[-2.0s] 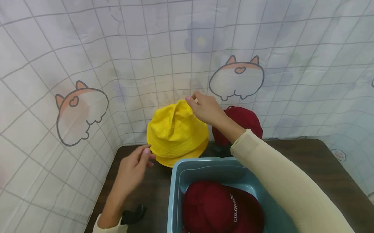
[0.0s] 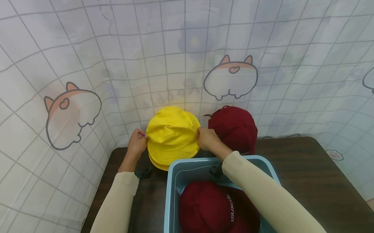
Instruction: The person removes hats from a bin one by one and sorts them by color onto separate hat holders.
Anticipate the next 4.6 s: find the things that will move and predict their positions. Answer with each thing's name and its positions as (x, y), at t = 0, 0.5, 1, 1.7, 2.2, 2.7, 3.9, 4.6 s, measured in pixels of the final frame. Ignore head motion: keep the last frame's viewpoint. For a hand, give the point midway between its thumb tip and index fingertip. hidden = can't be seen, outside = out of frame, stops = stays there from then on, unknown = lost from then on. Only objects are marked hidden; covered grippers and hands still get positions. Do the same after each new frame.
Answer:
dark red Colorado baseball cap: (217, 208) (217, 208) (217, 208) (217, 208) (217, 208) (217, 208) (217, 208) (209, 218)
left hand: (147, 135) (147, 137) (149, 153) (150, 157) (149, 156) (148, 155) (172, 170) (175, 174)
right hand: (197, 138) (198, 138) (191, 108) (195, 118) (195, 119) (195, 116) (192, 149) (194, 201)

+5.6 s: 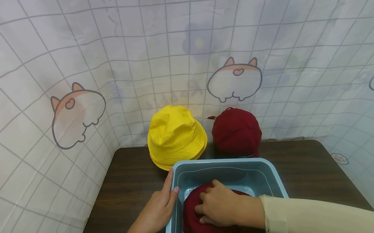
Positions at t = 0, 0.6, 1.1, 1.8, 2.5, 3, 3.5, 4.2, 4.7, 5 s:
dark red Colorado baseball cap: (209, 223) (211, 215) (216, 204) (224, 153) (235, 107) (237, 107) (239, 124) (240, 126) (238, 136) (239, 134)
left hand: (178, 174) (178, 174) (178, 175) (178, 175) (178, 175) (178, 175) (179, 177) (178, 185) stops
right hand: (197, 213) (205, 202) (221, 183) (241, 130) (248, 78) (244, 78) (244, 92) (242, 97) (238, 117) (247, 114)

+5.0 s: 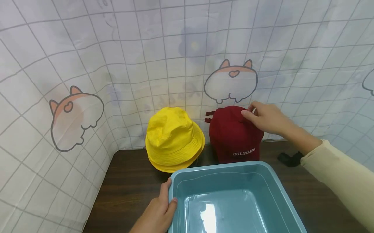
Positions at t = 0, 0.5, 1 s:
left hand: (176, 184) (193, 140) (210, 125)
right hand: (242, 115) (262, 133) (253, 148)

